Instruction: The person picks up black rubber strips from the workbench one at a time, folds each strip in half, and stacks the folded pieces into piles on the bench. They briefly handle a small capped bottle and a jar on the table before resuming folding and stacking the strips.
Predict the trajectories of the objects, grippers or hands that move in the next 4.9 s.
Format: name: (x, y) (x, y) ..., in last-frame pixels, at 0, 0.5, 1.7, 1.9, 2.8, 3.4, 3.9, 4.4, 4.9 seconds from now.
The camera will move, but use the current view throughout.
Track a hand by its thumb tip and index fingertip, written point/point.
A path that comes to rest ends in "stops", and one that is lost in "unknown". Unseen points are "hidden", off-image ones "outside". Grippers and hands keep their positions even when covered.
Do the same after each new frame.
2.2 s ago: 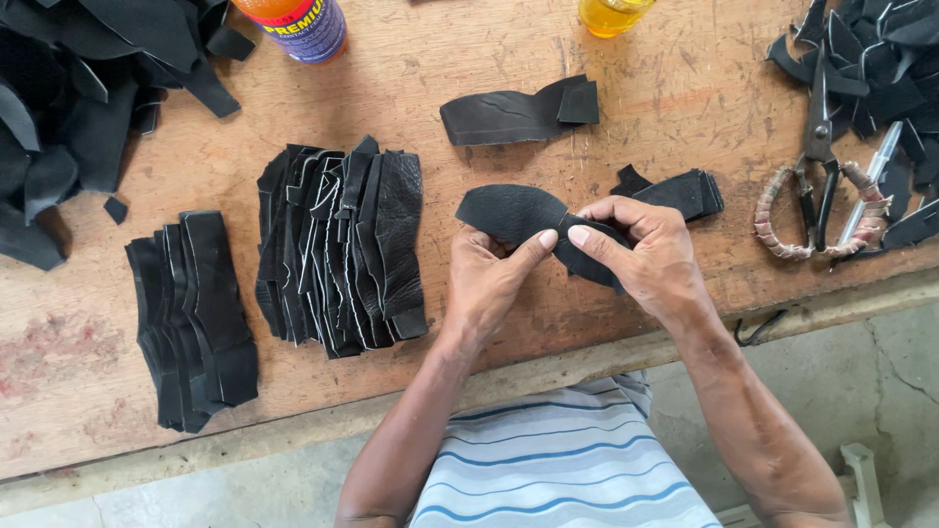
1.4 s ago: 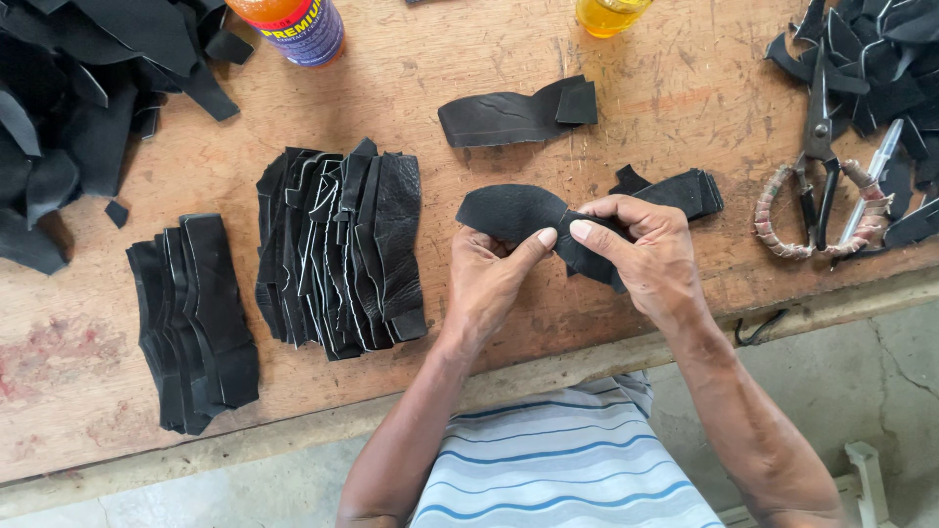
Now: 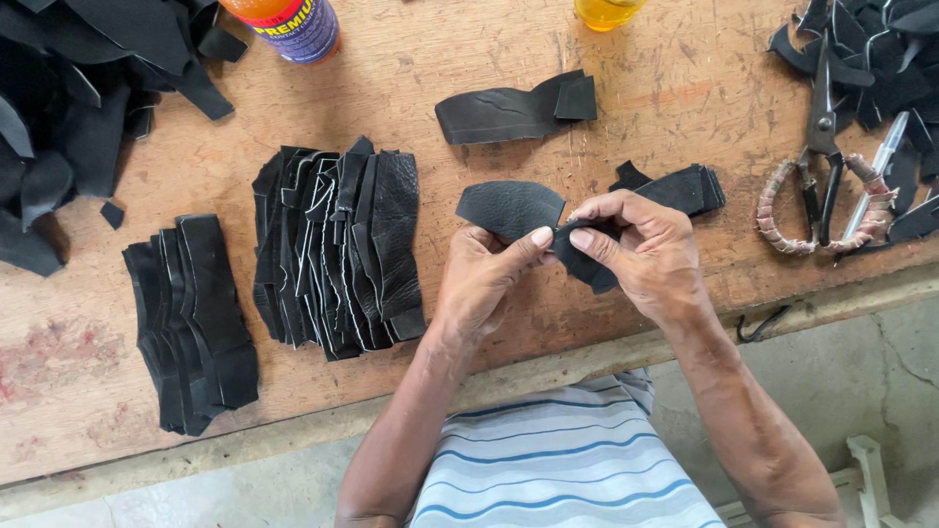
left hand: (545, 232)/(546, 227) (550, 233)/(548, 217) (559, 237)/(554, 214) (558, 231)/(547, 213) (555, 226)/(548, 211) (545, 217)/(542, 206) (564, 229)/(556, 219) (559, 237)/(557, 217) (567, 242)/(567, 230)
right hand: (576, 238)/(579, 217) (578, 234)/(577, 212) (578, 235)/(579, 212) (580, 233)/(579, 212) (580, 231)/(578, 216) (597, 226)/(588, 209) (579, 235)/(580, 220) (581, 251)/(585, 222) (586, 248)/(592, 232)

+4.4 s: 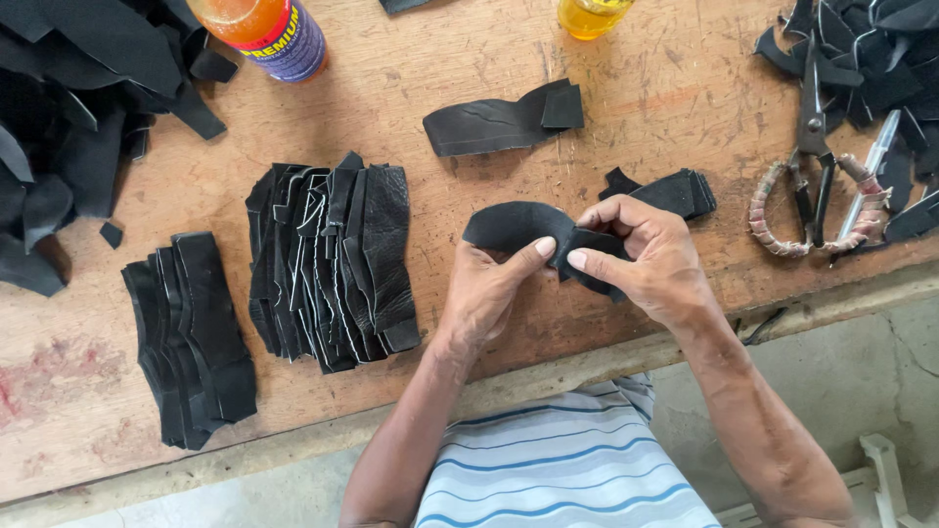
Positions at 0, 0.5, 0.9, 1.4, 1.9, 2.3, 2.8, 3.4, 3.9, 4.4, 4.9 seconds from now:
curved black rubber strip: (558, 235) (556, 236) (560, 234) (530, 244) (451, 258) (402, 227) (390, 222) (391, 263) stops
short black rubber strip: (668, 195) (668, 195) (668, 195) (668, 195) (668, 195) (668, 195) (668, 195) (633, 207) (626, 211) (588, 167) (583, 230)
left hand: (550, 245)/(548, 225) (559, 250)/(558, 238) (550, 240)/(548, 222) (514, 244)/(509, 224) (423, 353)/(415, 334) (418, 338)/(421, 270) (440, 282)/(414, 236) (608, 238)/(623, 191) (623, 221)/(612, 206) (574, 172)/(590, 159) (586, 234)/(579, 195)
right hand: (574, 257)/(577, 229) (578, 255)/(584, 238) (583, 245)/(582, 228) (609, 269)/(602, 244) (488, 203)/(473, 192) (452, 219)/(451, 173) (451, 289)/(436, 249) (665, 232)/(702, 186) (654, 235)/(690, 185) (652, 222)/(686, 185) (600, 257)/(600, 210)

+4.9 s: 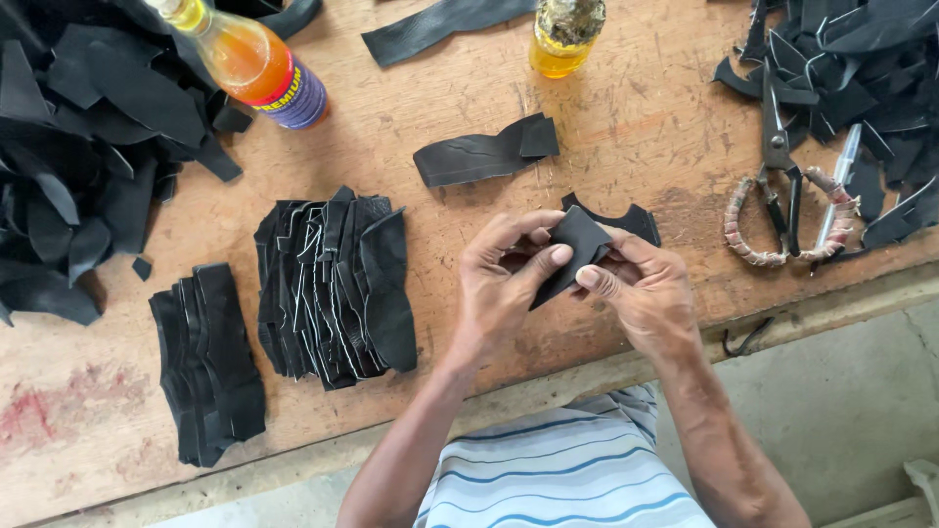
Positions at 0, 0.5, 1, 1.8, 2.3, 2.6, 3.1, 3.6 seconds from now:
short black rubber strip: (569, 249) (562, 271) (604, 258) (611, 246) (591, 237) stops
short black rubber strip: hidden hidden (531, 252) (508, 307) stops
left hand: (567, 252)/(558, 216) (554, 258)/(546, 237) (509, 245)/(500, 239) (533, 290)/(544, 257) (539, 289)/(538, 256) stops
right hand: (583, 274)/(582, 230) (591, 269)/(581, 255) (620, 228)/(610, 231) (612, 268)/(615, 234) (583, 259)/(591, 220) (579, 258)/(588, 215) (575, 260)/(582, 217) (572, 260)/(580, 220)

